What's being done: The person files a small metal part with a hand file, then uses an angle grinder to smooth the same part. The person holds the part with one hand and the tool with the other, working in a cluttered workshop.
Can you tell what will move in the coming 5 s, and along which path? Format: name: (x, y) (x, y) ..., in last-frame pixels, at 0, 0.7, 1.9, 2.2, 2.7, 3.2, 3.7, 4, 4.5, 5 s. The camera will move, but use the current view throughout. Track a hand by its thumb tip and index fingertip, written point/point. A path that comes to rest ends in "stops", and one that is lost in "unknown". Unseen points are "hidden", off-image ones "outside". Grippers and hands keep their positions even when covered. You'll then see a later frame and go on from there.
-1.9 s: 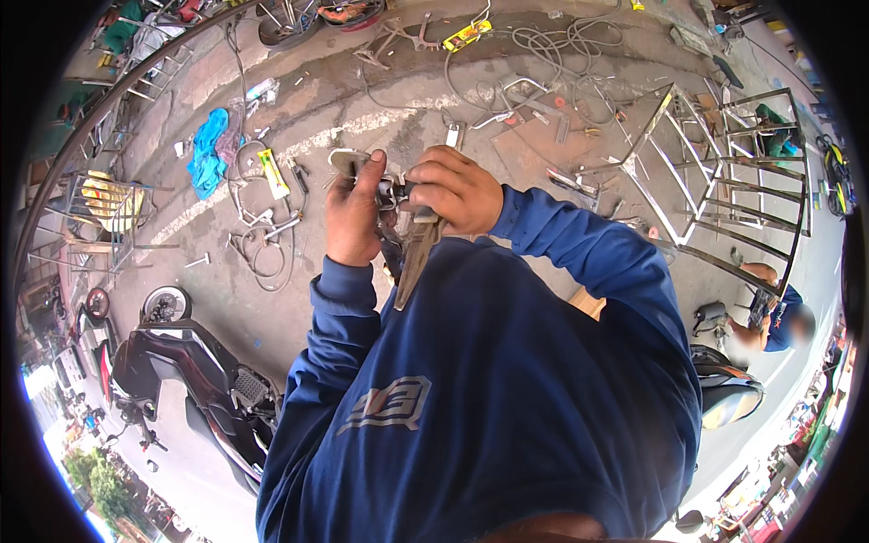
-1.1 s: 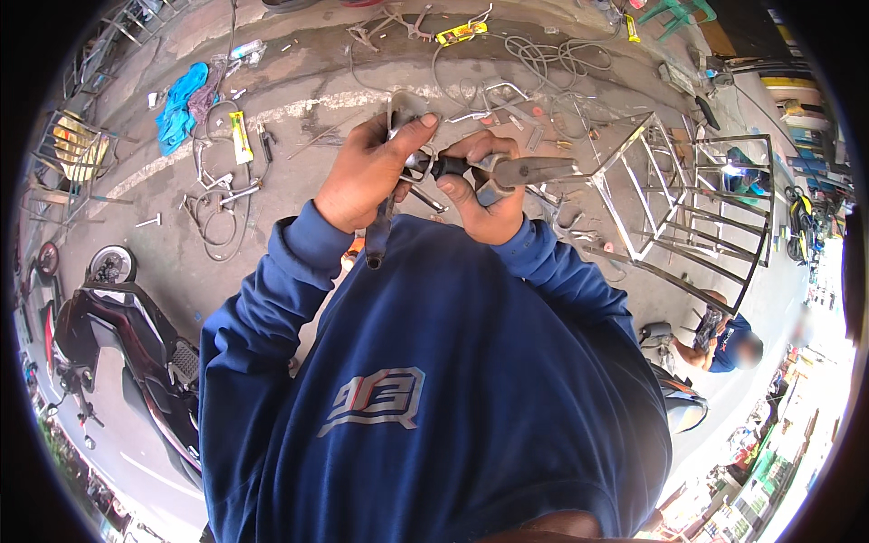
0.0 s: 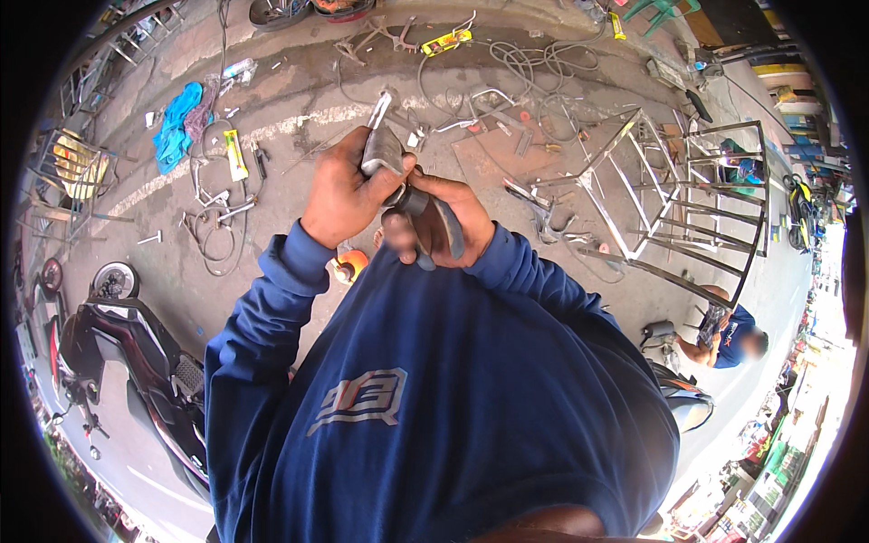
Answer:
curved silver metal bracket: (383, 156) (375, 185) (465, 197) (474, 197) stops
long-nose pliers: (424, 224) (476, 175) (498, 209) (517, 227) (527, 246) (527, 246) (527, 246) (527, 246) (527, 246) hidden
small black cylindrical part: (403, 198) hidden hidden (480, 226) (483, 224) (474, 201) (462, 171) (468, 172) (480, 198) (457, 199)
blue and gray angle grinder: hidden (607, 253) (607, 253) (607, 253) (607, 253) (607, 253) (588, 281) (577, 271) (516, 200) (468, 182)
left hand: (411, 159)/(392, 149) (359, 162)/(347, 162) (448, 225)/(451, 217) (478, 230)/(477, 219) (486, 228)/(483, 224) (459, 206)/(450, 207) (462, 162)/(466, 171) (466, 165)/(472, 168) (480, 189)/(488, 190) (475, 206)/(461, 197)
right hand: (413, 166)/(388, 190) (436, 185)/(440, 178) (487, 216)/(489, 215) (509, 234)/(516, 230) (560, 276)/(563, 279) (601, 270)/(613, 258) (586, 294)/(593, 284) (577, 285)/(582, 273) (514, 202)/(508, 192) (468, 181)/(464, 178)

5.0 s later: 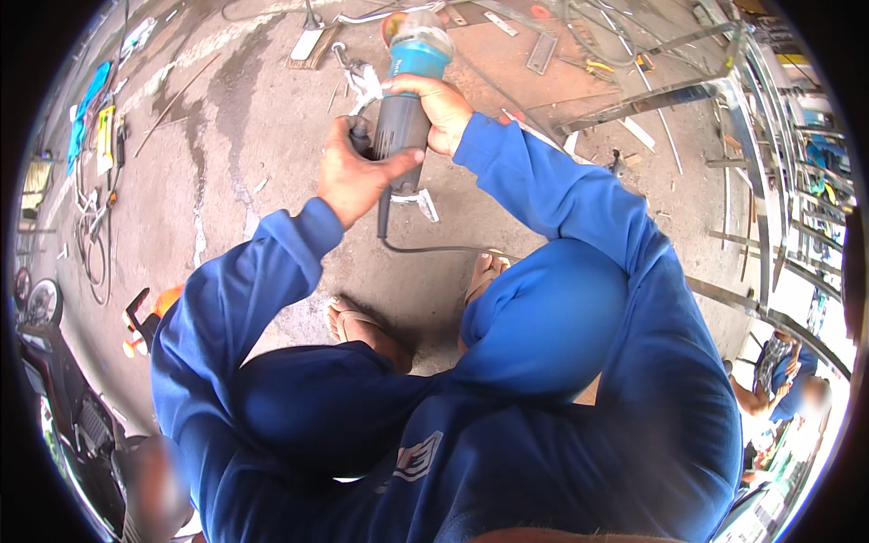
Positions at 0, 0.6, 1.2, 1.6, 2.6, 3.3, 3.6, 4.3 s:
small black cylindrical part: (358, 136) (366, 161) (381, 181) (336, 164) (334, 132) (330, 124) (332, 119) (332, 116)
blue and gray angle grinder: (409, 102) (435, 116) (437, 125) (449, 131) (415, 151) (420, 148) stops
left hand: (413, 152)/(376, 131) (393, 188)/(377, 156) (413, 191)/(404, 174) (344, 163)/(338, 157) (342, 133)/(337, 131) (337, 131)/(330, 123) (338, 129)/(329, 115) (338, 127)/(329, 111)
right hand: (390, 80)/(387, 81) (435, 92)/(422, 97) (434, 98)/(429, 101) (432, 132)/(436, 118) (405, 185)/(404, 132) (407, 179)/(409, 134) stops

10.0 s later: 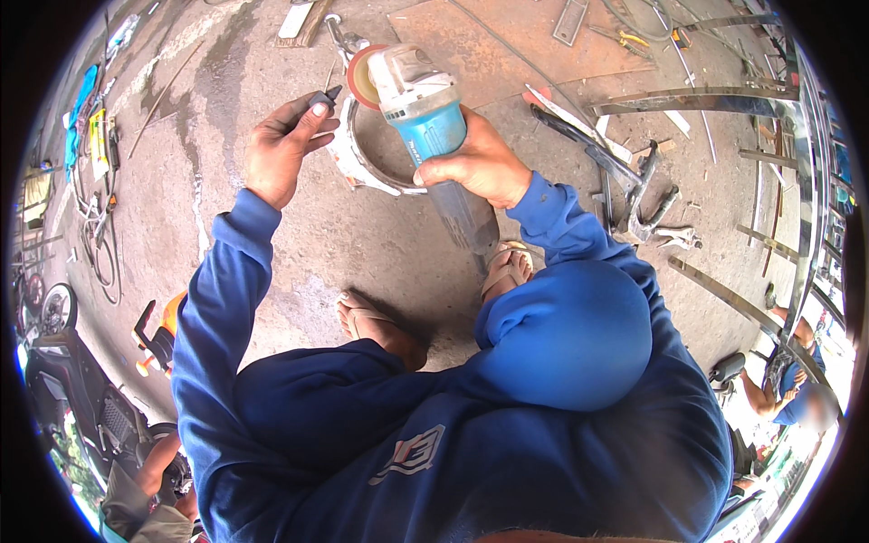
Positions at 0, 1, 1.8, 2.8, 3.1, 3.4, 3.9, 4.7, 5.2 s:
small black cylindrical part: (323, 100) (339, 101) stops
left hand: (322, 110)/(324, 103) (344, 112)/(338, 99) (342, 113)/(336, 97) (340, 119)/(334, 97) (341, 120)/(335, 98) (337, 120)/(332, 97) stops
right hand: (420, 176)/(414, 122) (423, 180)/(421, 127) (424, 178)/(417, 128) (422, 180)/(416, 133) (422, 181)/(415, 134) (422, 182)/(414, 134) (421, 181)/(414, 139) stops

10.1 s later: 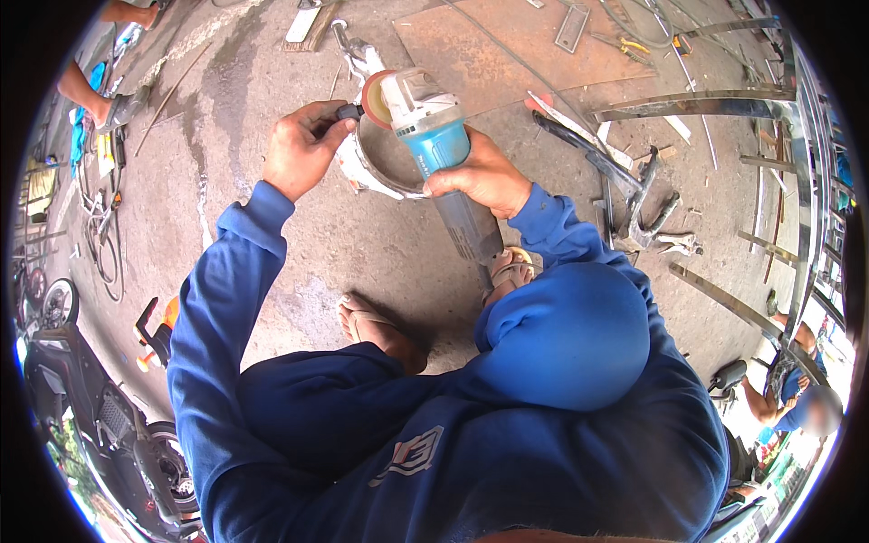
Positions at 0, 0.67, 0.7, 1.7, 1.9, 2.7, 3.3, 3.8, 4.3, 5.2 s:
small black cylindrical part: (349, 113) (348, 116) (348, 115) (344, 115) (342, 113) (344, 119) (345, 119) (350, 121) (316, 112) (343, 115)
left hand: (349, 123)/(344, 107) (348, 127)/(346, 108) (348, 126)/(344, 106) (341, 129)/(344, 103) (339, 128)/(342, 101) (338, 130)/(343, 105) (335, 131)/(346, 109) (334, 136)/(347, 117) (317, 128)/(309, 103) (344, 126)/(340, 105)
right hand: (430, 187)/(423, 141) (429, 191)/(420, 147) (429, 191)/(420, 147) (429, 191)/(420, 150) (430, 190)/(420, 152) (430, 190)/(421, 160) (431, 191)/(420, 161) (430, 191)/(419, 163) (439, 189)/(431, 160) (430, 196)/(426, 145)

